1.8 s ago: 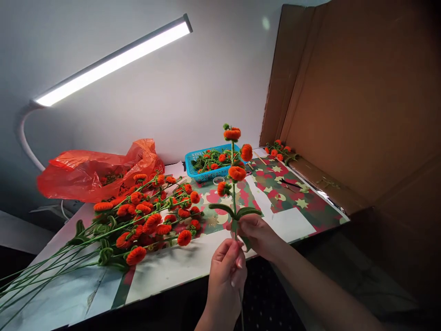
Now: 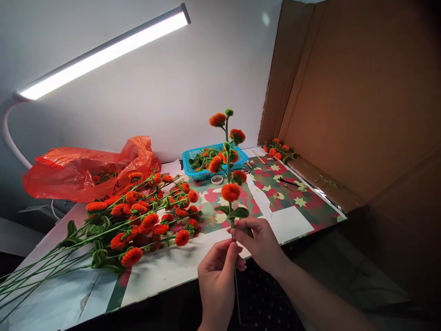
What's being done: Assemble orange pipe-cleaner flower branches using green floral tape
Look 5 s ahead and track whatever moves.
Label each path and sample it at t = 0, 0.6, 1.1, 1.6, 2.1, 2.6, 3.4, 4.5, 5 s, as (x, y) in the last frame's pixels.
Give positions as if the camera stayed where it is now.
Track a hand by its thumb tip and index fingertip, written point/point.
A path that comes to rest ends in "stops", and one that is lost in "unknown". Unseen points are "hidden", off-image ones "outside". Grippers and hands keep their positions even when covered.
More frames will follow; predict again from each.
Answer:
orange pipe-cleaner flower branch: (229, 179) (227, 184) (231, 190) (230, 183) (223, 191) (215, 198) (223, 200) (232, 182) (231, 188)
left hand: (236, 242)/(237, 242) (237, 241)/(237, 242) (237, 247)/(239, 249) (239, 241)/(239, 242) (240, 247)/(243, 245) (231, 235)/(232, 233) (234, 242)/(240, 238) (227, 223)/(227, 219) (228, 219)/(225, 215)
right hand: (230, 230)/(234, 240) (227, 225)/(234, 232) (235, 229)/(232, 228) (232, 222)/(235, 229) (237, 234)/(240, 238) (235, 237)/(231, 248) (234, 243)/(232, 252) (229, 217)/(227, 227) (231, 218)/(230, 227)

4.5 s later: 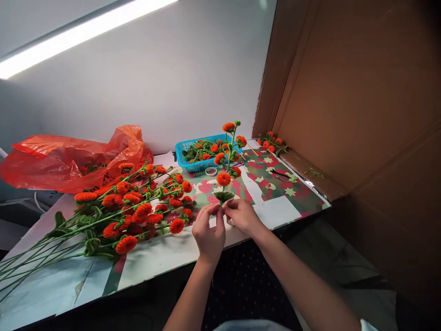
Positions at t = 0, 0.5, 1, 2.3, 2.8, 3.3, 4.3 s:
orange pipe-cleaner flower branch: (226, 172) (225, 178) (228, 171) (190, 181) (181, 189) (179, 188) (178, 192)
green floral tape roll: hidden hidden (235, 217) (259, 185) stops
left hand: (221, 211)/(221, 207) (222, 207)/(218, 204) (223, 210)/(218, 211) (213, 260)/(198, 252) (212, 249)/(191, 256) (216, 253)/(194, 262) (200, 256)/(200, 246)
right hand: (222, 205)/(220, 216) (224, 207)/(224, 215) (224, 202)/(225, 204) (230, 286)/(216, 302) (220, 272)/(216, 286) (223, 278)/(215, 287) (207, 275)/(201, 283)

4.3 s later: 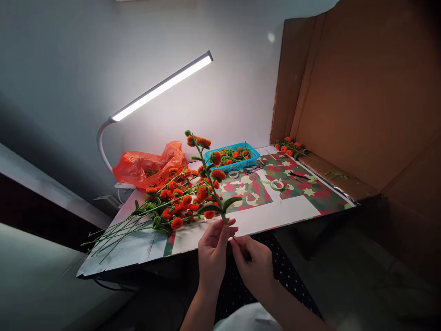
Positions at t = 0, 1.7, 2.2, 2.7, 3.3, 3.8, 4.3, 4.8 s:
orange pipe-cleaner flower branch: (213, 184) hidden (178, 186) (210, 187) (169, 182) (165, 184) (165, 188) (169, 196)
right hand: (234, 243)/(230, 249) (233, 238)/(228, 240) unknown

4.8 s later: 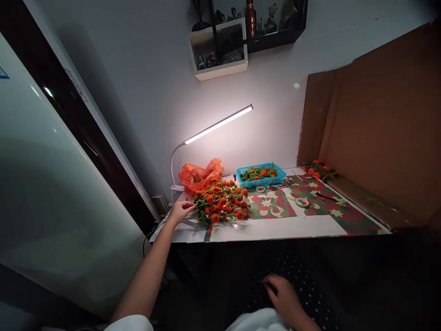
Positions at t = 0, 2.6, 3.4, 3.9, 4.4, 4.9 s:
green floral tape roll: (302, 202) (302, 202) (292, 198) (290, 202) stops
left hand: (196, 206)/(194, 206) (285, 207)/(285, 200) (282, 200)/(279, 191) (284, 208)/(287, 206) stops
right hand: (269, 284)/(260, 284) (293, 208)/(291, 204) (290, 201)/(289, 195) (287, 206)/(284, 201) stops

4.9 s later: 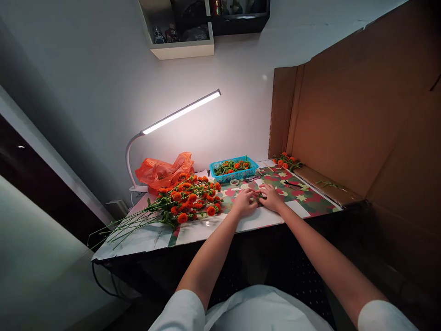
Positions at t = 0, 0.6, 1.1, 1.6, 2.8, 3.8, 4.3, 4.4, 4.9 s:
handful of short orange flower sprigs: hidden hidden hidden hidden hidden (248, 168) (259, 176) (261, 178) (261, 178)
left hand: (254, 202)/(259, 197) (182, 164)/(183, 166) (174, 172)/(174, 169) (174, 174)/(174, 174) unknown
right hand: (260, 198)/(255, 193) (263, 191)/(259, 187) (172, 171)/(170, 173) (178, 181)/(182, 182) (258, 194)/(254, 193) (263, 191)/(259, 192) (270, 190)/(266, 193) (270, 190)/(267, 193) (278, 190)/(280, 190)

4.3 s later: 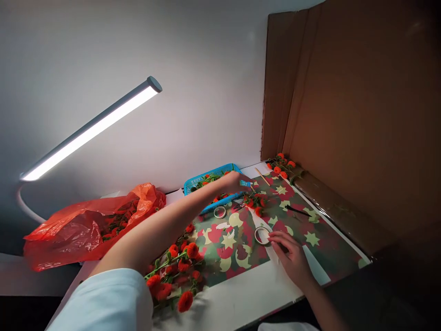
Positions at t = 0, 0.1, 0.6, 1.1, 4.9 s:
handful of short orange flower sprigs: (254, 202) (258, 206) (258, 206) (255, 202) (273, 192)
left hand: (248, 189)/(249, 186) (231, 181)/(233, 179) (172, 208)/(172, 205) (187, 208)/(177, 211) (220, 171)/(221, 173)
right hand: (274, 241)/(268, 243) (274, 241)/(269, 242) (283, 229)/(285, 226) (259, 210)/(256, 205) unknown

